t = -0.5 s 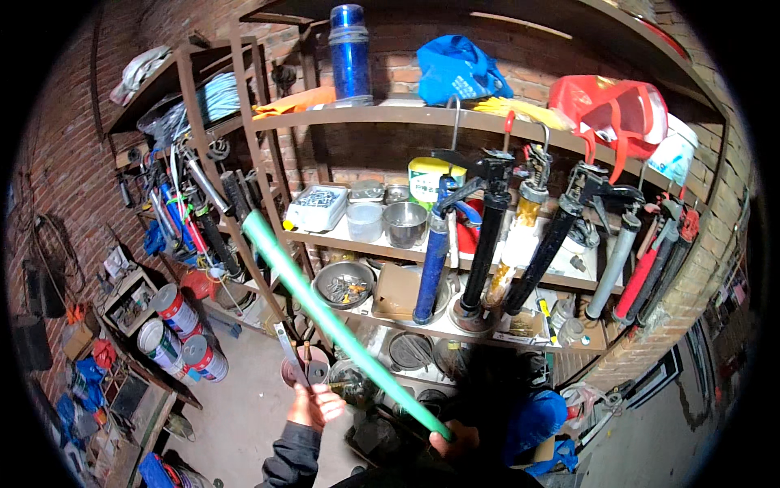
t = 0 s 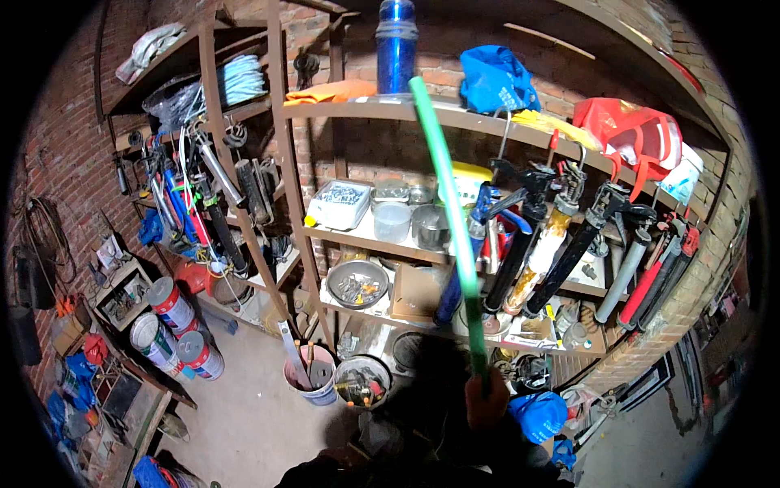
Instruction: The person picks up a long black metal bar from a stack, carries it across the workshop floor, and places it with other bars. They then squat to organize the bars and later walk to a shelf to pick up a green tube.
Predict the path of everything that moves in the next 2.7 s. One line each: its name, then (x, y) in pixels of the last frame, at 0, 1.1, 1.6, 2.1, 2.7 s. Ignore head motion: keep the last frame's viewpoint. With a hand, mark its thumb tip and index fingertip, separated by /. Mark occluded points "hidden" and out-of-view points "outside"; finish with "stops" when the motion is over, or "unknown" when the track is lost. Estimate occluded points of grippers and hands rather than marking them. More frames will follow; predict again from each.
green tube: (457, 226) (448, 100) (443, 99) (450, 98) hidden
left hand: (351, 443)/(357, 451) (314, 459)/(318, 462) (316, 462)/(318, 464) (322, 463)/(322, 464) (314, 461)/(315, 466)
right hand: (475, 377)/(476, 371) (463, 109)/(461, 103) (436, 105)/(440, 116) (414, 356)/(419, 362) outside

